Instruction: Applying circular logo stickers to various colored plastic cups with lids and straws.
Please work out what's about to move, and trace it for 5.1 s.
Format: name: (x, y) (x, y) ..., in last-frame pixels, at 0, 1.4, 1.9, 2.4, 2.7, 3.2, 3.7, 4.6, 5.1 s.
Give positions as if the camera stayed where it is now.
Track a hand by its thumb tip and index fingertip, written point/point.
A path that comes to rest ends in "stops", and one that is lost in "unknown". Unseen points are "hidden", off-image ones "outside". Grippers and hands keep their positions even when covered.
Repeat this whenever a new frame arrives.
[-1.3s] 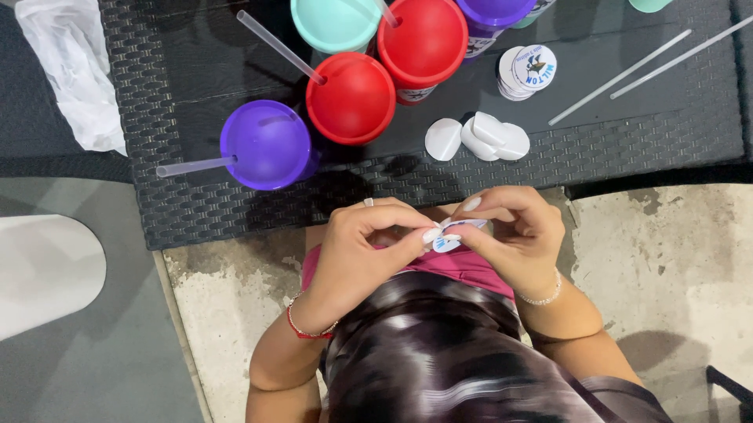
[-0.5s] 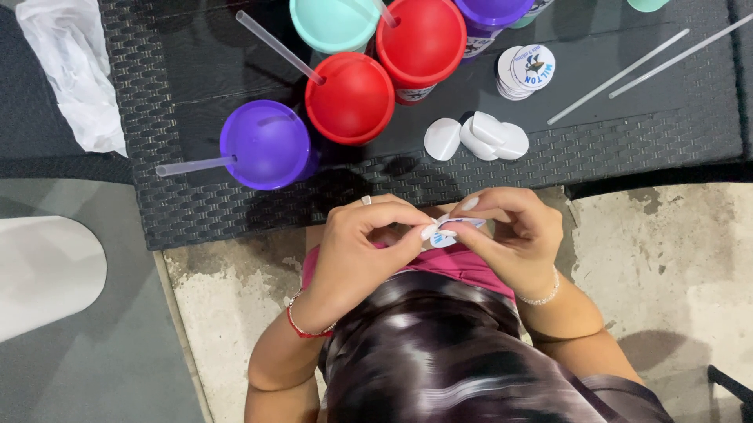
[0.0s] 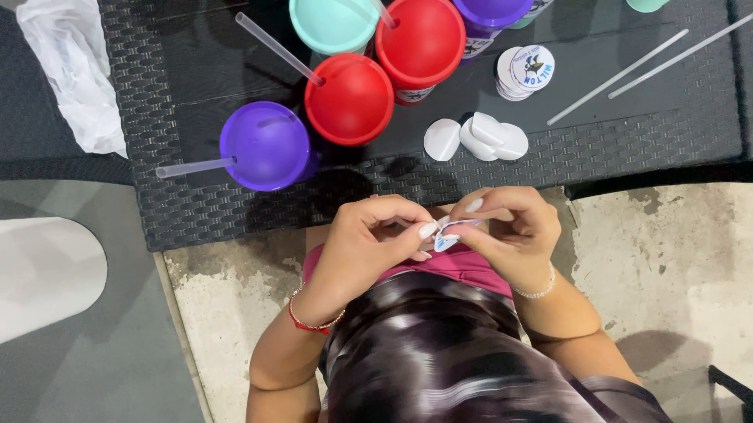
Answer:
round Milton logo sticker: (452, 234) (459, 225) (460, 224) (461, 224) (461, 220) (457, 232) (460, 243) (460, 253) (460, 245)
left hand: (431, 230)/(438, 226) (438, 236)/(441, 229) (438, 233)/(441, 228) (437, 231)/(443, 226) (433, 215)/(438, 211) (444, 225)/(444, 227) (451, 236)/(450, 242) (451, 239)/(454, 250) (449, 234)/(449, 245)
right hand: (447, 227)/(476, 207) (451, 223)/(461, 218) (452, 219)/(464, 218) (454, 217)/(464, 220) (460, 210)/(470, 213) (466, 221)/(466, 224) (465, 239)/(464, 237) stops

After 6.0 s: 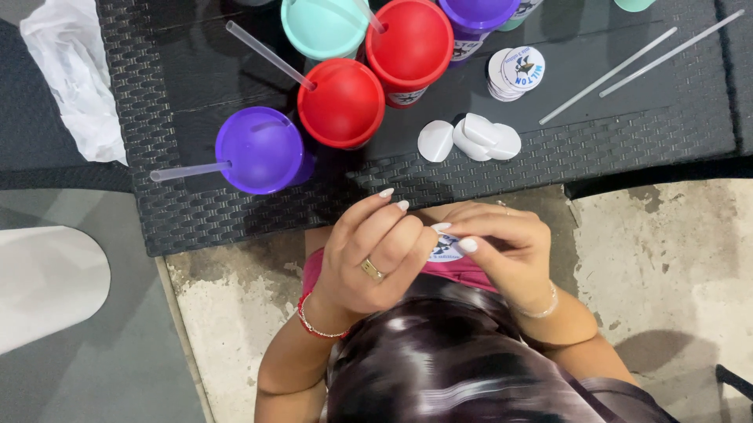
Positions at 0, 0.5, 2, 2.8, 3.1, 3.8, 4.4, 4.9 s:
round Milton logo sticker: (445, 247) hidden (452, 218) (442, 195) (425, 190) (382, 218) (294, 188) (283, 185)
white round sticker backing paper: hidden hidden hidden (468, 158) (480, 115) stops
left hand: (435, 223)/(433, 229) (439, 253)/(450, 236) (433, 231)/(445, 219) (429, 207)/(434, 209) (396, 187)/(385, 158) (310, 192)/(203, 169) (267, 175)/(238, 136) (252, 172)/(235, 134)
right hand: (460, 240)/(447, 238) (449, 229)/(444, 234) (453, 213)/(444, 213) (490, 146)/(483, 141) (479, 156)/(476, 141) (399, 214)/(403, 214) (308, 191)/(315, 191) (296, 186)/(305, 189)

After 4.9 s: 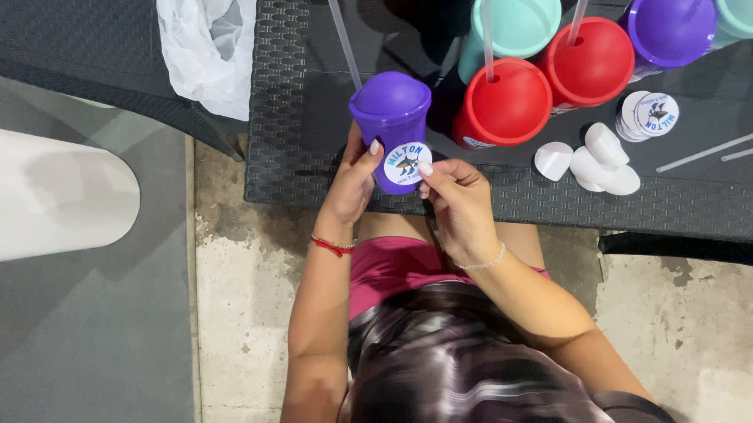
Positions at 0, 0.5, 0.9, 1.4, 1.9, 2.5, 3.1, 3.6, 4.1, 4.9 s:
purple cup with lid and straw: (392, 129) (391, 133) (391, 136) (389, 141) (396, 154) (411, 163) (398, 162) (530, 201) outside outside
round Milton logo sticker: (407, 163) (408, 168) (405, 172) (402, 176) (414, 187) (419, 200) (411, 200) (524, 242) (743, 91) (747, 79)
left hand: (383, 143)/(369, 104) (405, 160)/(377, 107) (400, 158)/(368, 104) (398, 179)/(366, 116) (405, 201)/(367, 128) (393, 180)/(377, 124) (367, 178)/(361, 123) (459, 238)/(449, 171) (460, 233)/(449, 171) (474, 6)/outside
right hand: (421, 167)/(426, 173) (418, 166)/(426, 175) (417, 169)/(423, 179) (402, 183)/(419, 131) (410, 187)/(412, 142) (439, 174)/(434, 123) (394, 230)/(401, 145) (524, 250)/(533, 197) (729, 91)/outside (732, 194)/outside

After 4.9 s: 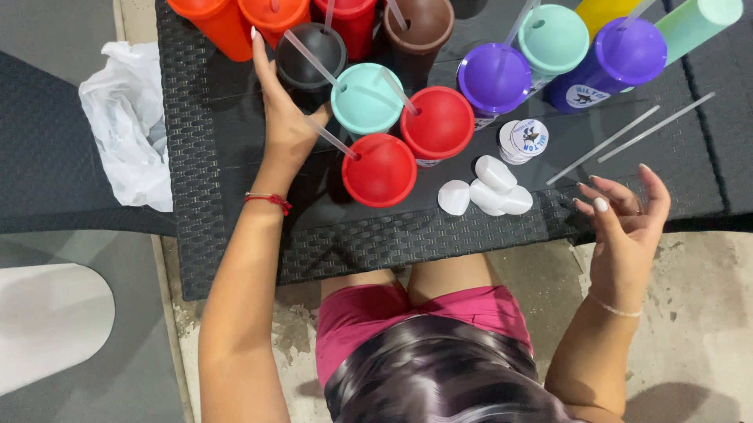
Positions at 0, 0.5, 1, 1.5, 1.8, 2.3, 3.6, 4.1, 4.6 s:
black cup with lid and straw: (311, 61) (274, 188) (297, 219) (318, 214) (305, 212) (311, 215) stops
round Milton logo sticker: (529, 137) (529, 137) (529, 137) (529, 137) (530, 143) (478, 214) (381, 253) stops
left hand: (342, 94)/(254, 34) (319, 203)/(247, 173) (334, 229)/(239, 212) (356, 229)/(270, 212) (343, 229)/(271, 227) (367, 284)/(355, 275) (360, 246)/(363, 247) (363, 250)/(366, 249) (363, 252)/(366, 250)
right hand: (602, 200)/(641, 172) (570, 202)/(602, 173) (521, 208)/(549, 185) (524, 148)/(543, 118) (541, 139)/(548, 136) (480, 227)/(492, 199) (390, 240)/(384, 240) stops

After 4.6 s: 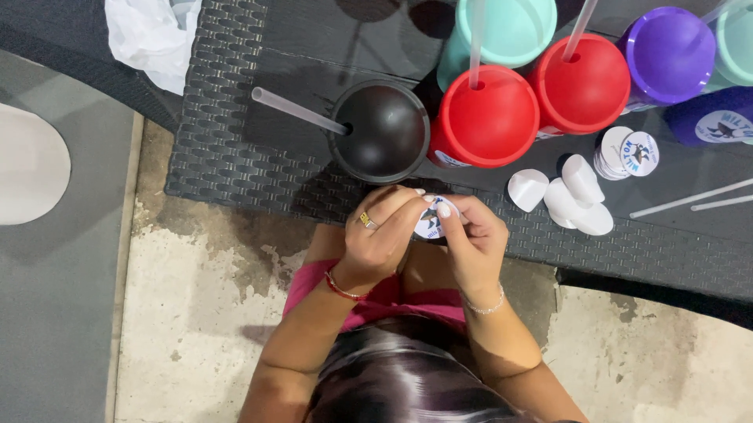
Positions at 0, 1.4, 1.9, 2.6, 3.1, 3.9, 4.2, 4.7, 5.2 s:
round Milton logo sticker: (433, 217) (432, 221) (432, 221) (435, 219) (451, 214) stops
left hand: (427, 204)/(430, 203) (409, 226)/(434, 202) (420, 210)/(433, 205) (426, 207)/(407, 193) (425, 222)/(430, 218) stops
right hand: (446, 204)/(435, 205) (438, 212)/(429, 206) (439, 213)/(428, 208) (442, 212)/(436, 207) (447, 211)/(461, 191) stops

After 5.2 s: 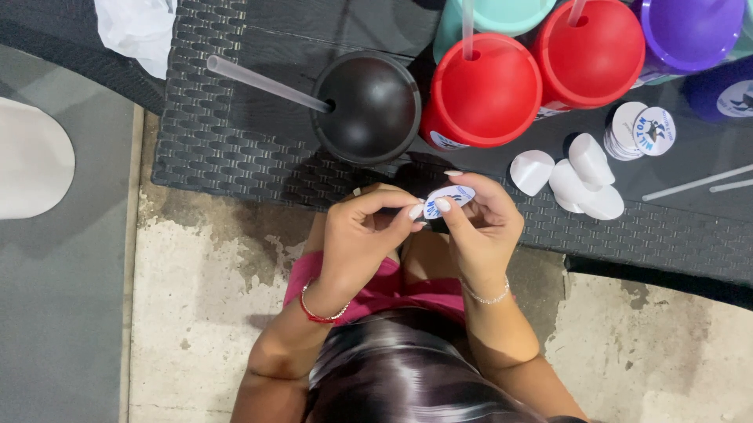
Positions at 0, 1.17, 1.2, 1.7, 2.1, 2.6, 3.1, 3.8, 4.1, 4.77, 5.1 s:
round Milton logo sticker: (447, 201) (447, 201) (447, 201) (448, 201) (450, 195) (449, 196) (447, 198) (429, 181) (426, 181) (461, 205) (608, 211)
white round sticker backing paper: hidden hidden hidden hidden hidden hidden hidden hidden hidden (440, 199) (464, 185)
left hand: (417, 211)/(423, 204) (420, 214)/(425, 207) (420, 214)/(426, 207) (419, 210)/(424, 204) (424, 213)/(429, 206) (424, 213)/(429, 205) (421, 211)/(424, 203) (427, 208)/(433, 205) (429, 212)/(437, 204) (418, 217)/(422, 213) (447, 203)/(453, 195)
right hand: (439, 201)/(455, 178) (439, 201)/(455, 180) (440, 201)/(456, 179) (441, 199)/(461, 175) (443, 196)/(463, 190) (443, 196)/(458, 185) (439, 198)/(457, 187) (440, 213)/(440, 204) (442, 209)/(439, 203) (486, 208)/(483, 207) (633, 237)/(620, 236)

